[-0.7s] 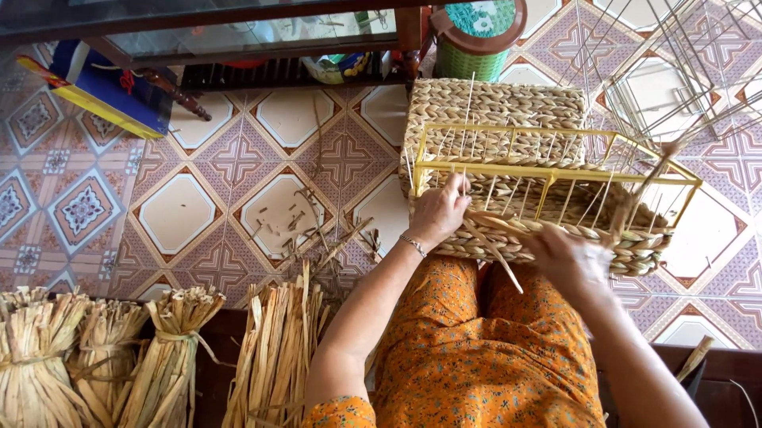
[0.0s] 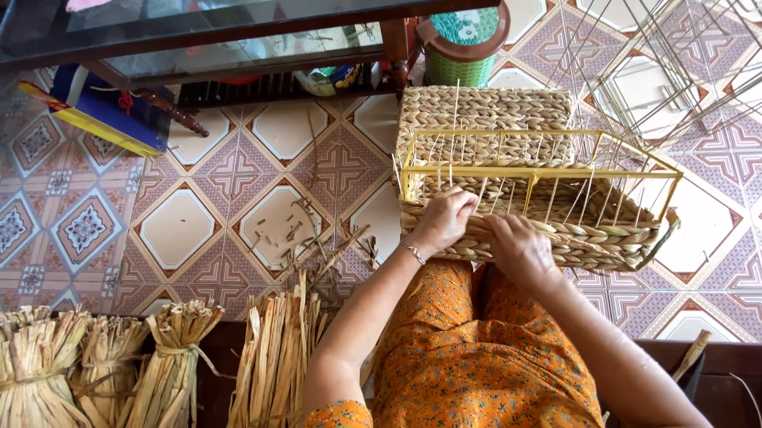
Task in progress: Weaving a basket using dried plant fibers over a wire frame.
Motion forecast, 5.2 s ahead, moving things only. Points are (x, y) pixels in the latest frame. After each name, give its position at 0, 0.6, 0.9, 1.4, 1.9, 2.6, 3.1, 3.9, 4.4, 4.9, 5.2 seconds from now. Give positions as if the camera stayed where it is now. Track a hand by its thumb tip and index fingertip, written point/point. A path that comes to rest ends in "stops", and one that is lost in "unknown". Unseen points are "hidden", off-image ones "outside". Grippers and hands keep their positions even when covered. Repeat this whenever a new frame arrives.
long dried fiber strand: hidden hidden hidden hidden (291, 294) (387, 334) (431, 307) (479, 217) (581, 257) (576, 252) (587, 258)
dried fiber weaving strand: (560, 237) (523, 246) (497, 224) (488, 232) (486, 235) (509, 241) (509, 241) (509, 241) hidden hidden hidden
left hand: (472, 207)/(474, 208) (481, 225)/(470, 225) (467, 219)/(467, 217) (465, 202)/(459, 191) (317, 314)/(302, 300) (403, 302)/(404, 301) (429, 292)/(425, 293) (437, 244)/(436, 229) (454, 223)/(463, 222) (466, 217)/(462, 212) (467, 205)/(475, 199)
right hand: (491, 231)/(492, 217) (493, 208)/(494, 212) (478, 212)/(499, 215) (495, 225)/(518, 232) (493, 228)/(514, 233) (471, 266)/(472, 261) (496, 263)/(477, 259) (536, 217)/(539, 211) (483, 220)/(490, 219) (474, 226)/(484, 222) (492, 244)/(503, 235)

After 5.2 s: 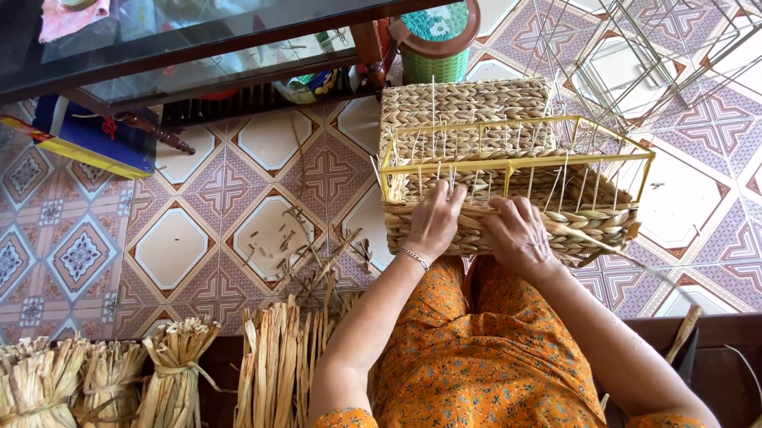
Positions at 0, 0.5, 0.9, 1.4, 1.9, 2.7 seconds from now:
long dried fiber strand: (571, 234) (580, 235) (513, 234) (489, 224) (514, 215) (578, 225)
left hand: (452, 195)/(459, 189) (463, 210)/(472, 208) (480, 225)/(463, 222) (457, 212)/(458, 215) (474, 190)/(476, 178) (485, 232)/(483, 224)
right hand: (477, 230)/(487, 220) (485, 214)/(491, 210) (487, 194)/(494, 204) (480, 204)/(500, 206) (526, 216)/(536, 217) (501, 204)/(499, 199)

